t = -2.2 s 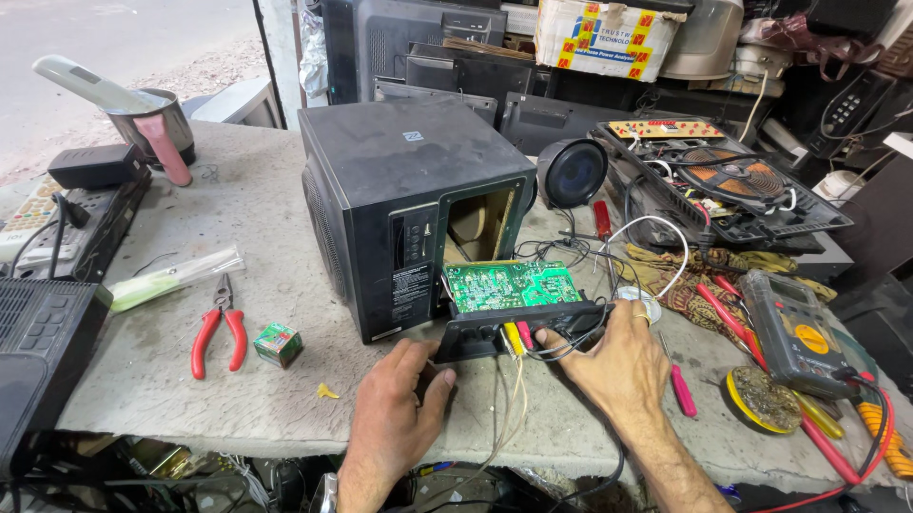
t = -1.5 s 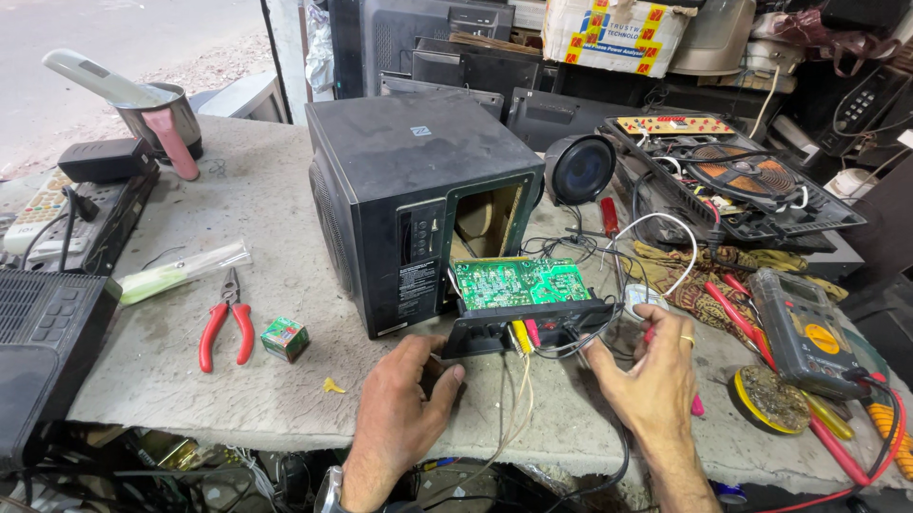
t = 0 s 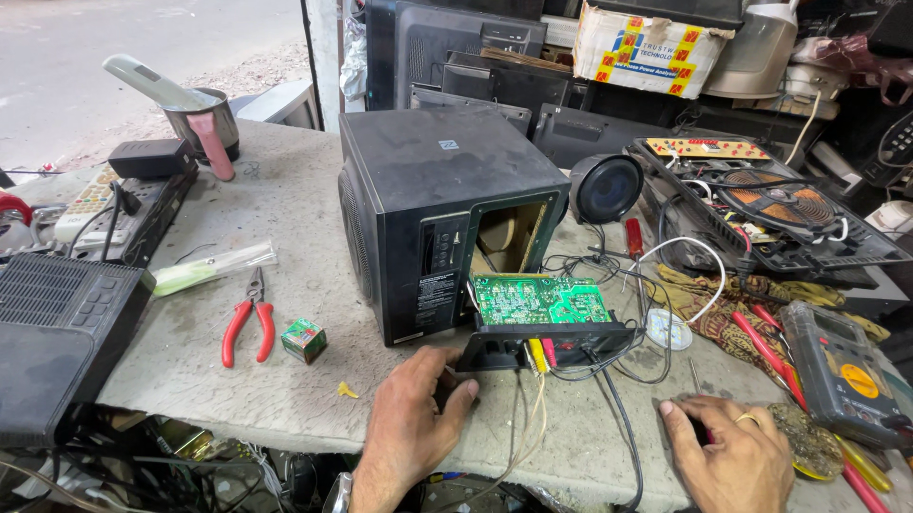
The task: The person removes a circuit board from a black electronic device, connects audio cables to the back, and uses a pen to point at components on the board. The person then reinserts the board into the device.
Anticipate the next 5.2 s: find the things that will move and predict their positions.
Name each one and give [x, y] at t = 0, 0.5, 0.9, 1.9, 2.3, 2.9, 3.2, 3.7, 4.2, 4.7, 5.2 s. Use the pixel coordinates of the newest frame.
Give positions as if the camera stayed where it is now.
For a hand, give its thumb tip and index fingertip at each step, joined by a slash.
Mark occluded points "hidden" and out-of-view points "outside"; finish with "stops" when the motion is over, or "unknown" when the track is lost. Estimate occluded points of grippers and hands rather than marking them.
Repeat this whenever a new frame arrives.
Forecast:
green circuit board with black rear panel: [542, 319] [541, 319] [544, 318] [547, 335] [545, 346] [544, 347] [541, 347] [537, 333] stops
audio cable with yellow and white RCA plugs: [536, 359] [536, 359] [536, 359] [552, 373] [546, 385] [540, 375] [537, 377] [525, 362] [522, 357] [527, 373] [530, 371]
left hand: [472, 388]/[458, 357] [472, 389]/[457, 358] [474, 386]/[465, 353] [472, 395]/[465, 369] [463, 408]/[455, 388] [467, 410]/[452, 375] [484, 401]/[495, 371] [483, 391]/[491, 359] [465, 388]/[481, 357] [458, 386]/[472, 354] [458, 388]/[478, 360]
right hand: [668, 411]/[682, 406] [679, 405]/[696, 402] [712, 396]/[731, 398] [555, 394]/[550, 403] [539, 407]/[561, 407] [541, 388]/[557, 393] [530, 393]/[557, 389] [506, 390]/[523, 371] [494, 370]/[507, 355] [531, 404]/[552, 395] [578, 415]/[599, 415]

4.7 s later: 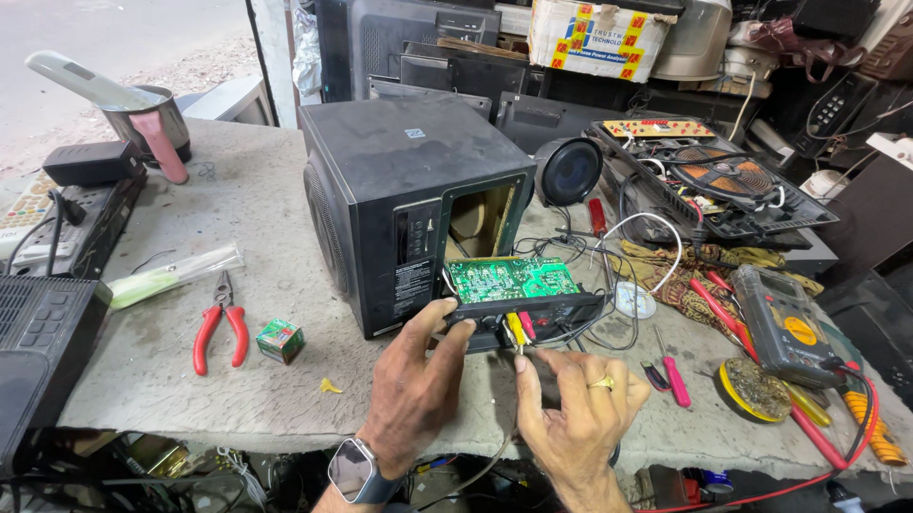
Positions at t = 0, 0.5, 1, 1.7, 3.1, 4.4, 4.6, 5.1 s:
left hand: [453, 353]/[464, 321] [453, 356]/[469, 326] [457, 358]/[470, 327] [472, 350]/[452, 353] [463, 355]/[462, 330] [465, 347]/[449, 335] [463, 342]/[443, 329] [54, 286]/[9, 292]
right hand: [522, 361]/[541, 349] [565, 366]/[583, 363] [601, 358]/[617, 356] [598, 358]/[614, 356] [597, 362]/[613, 362] [553, 364]/[627, 309] [522, 365]/[605, 284] [587, 358]/[633, 342]

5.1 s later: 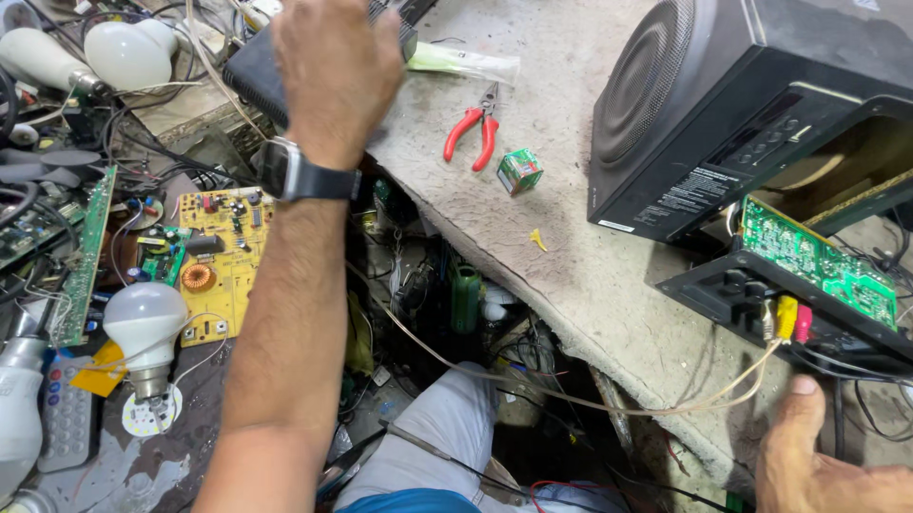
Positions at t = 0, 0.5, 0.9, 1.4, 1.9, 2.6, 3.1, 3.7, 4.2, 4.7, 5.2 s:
green circuit board with black rear panel: [806, 288] [806, 288] [806, 288] [806, 288] [806, 288] [783, 289] [790, 289] [821, 294] [889, 307] outside outside
left hand: [397, 18]/[370, 6] [396, 99]/[356, 35] [386, 102]/[357, 35] [371, 102]/[355, 60] [370, 105]/[349, 43] [548, 139]/[529, 121] [719, 289]/[703, 277] outside outside [717, 336]/[712, 305] [799, 368]/[831, 326]
right hand: [805, 410]/[896, 441] [805, 413]/[867, 416] [808, 407]/[861, 413] [811, 414]/[911, 425] [796, 404]/[895, 410] [847, 391]/outside [756, 366]/outside [762, 362]/outside [848, 378]/outside outside outside

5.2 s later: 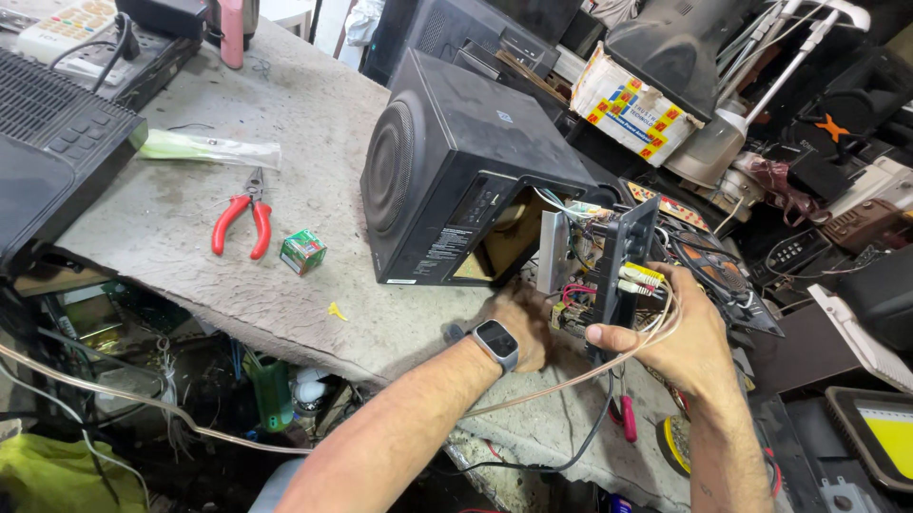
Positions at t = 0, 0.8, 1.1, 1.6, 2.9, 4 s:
green circuit board with black rear panel: [599, 268] [543, 258] [535, 251] [526, 245] [518, 238] [479, 222]
black subwoofer box: [474, 174] [474, 174] [474, 174] [498, 147] [485, 171] [482, 180]
left hand: [540, 350]/[548, 315] [453, 357]/[460, 327] [449, 290]/[455, 263] [504, 192]/[507, 179] [511, 196]/[520, 171] [524, 206]/[537, 157]
right hand: [594, 337]/[653, 269] [521, 314]/[583, 278] [502, 290]/[562, 269] [470, 266]/[564, 252] [493, 293]/[564, 248] [503, 276]/[533, 263]

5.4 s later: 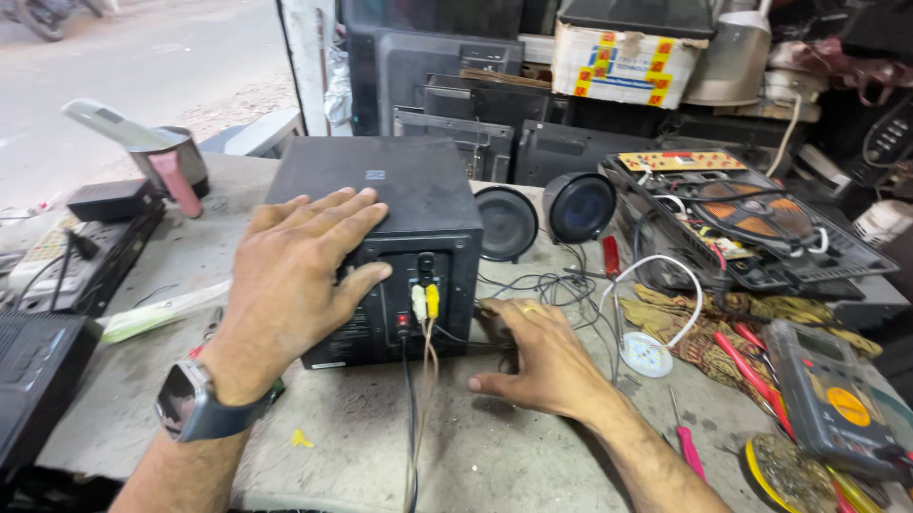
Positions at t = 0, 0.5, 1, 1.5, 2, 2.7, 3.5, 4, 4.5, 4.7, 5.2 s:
audio cable with yellow and white RCA plugs: [427, 304] [427, 304] [427, 304] [427, 304] [393, 297] [383, 305] [419, 295] [403, 295] [397, 290] [401, 290] [423, 286]
left hand: [386, 271]/[378, 202] [379, 264]/[372, 200] [380, 262]/[374, 199] [379, 260]/[372, 198] [373, 257]/[366, 195] stops
right hand: [476, 388]/[487, 301] [463, 370]/[478, 302] [459, 372]/[476, 304] [471, 359]/[483, 292] [425, 323]/[421, 302] [423, 340]/[408, 326] [449, 331]/[430, 326] [436, 317]/[423, 310] [418, 322]/[405, 312] [419, 317]/[408, 309] [490, 290]/[500, 263]

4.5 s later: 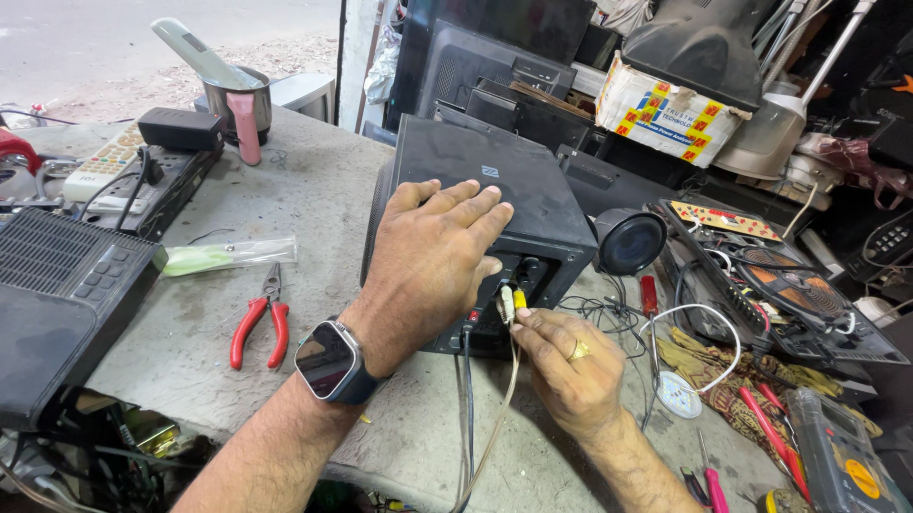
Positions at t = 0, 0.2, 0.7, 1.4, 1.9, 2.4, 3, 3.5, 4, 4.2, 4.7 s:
left hand: [495, 267]/[505, 207] [495, 264]/[504, 208] [503, 269]/[513, 210] [513, 275]/[520, 219] [516, 277]/[525, 223] [517, 278]/[527, 223] [520, 261]/[525, 212] [528, 263]/[530, 203] [505, 265]/[504, 206] [504, 272]/[501, 206] [494, 270]/[515, 178]
right hand: [521, 337]/[520, 326] [521, 332]/[522, 323] [592, 321]/[608, 297] [519, 331]/[553, 324] [524, 330]/[560, 333] [527, 332]/[546, 304] [526, 318]/[543, 280] [533, 306]/[541, 272] stops

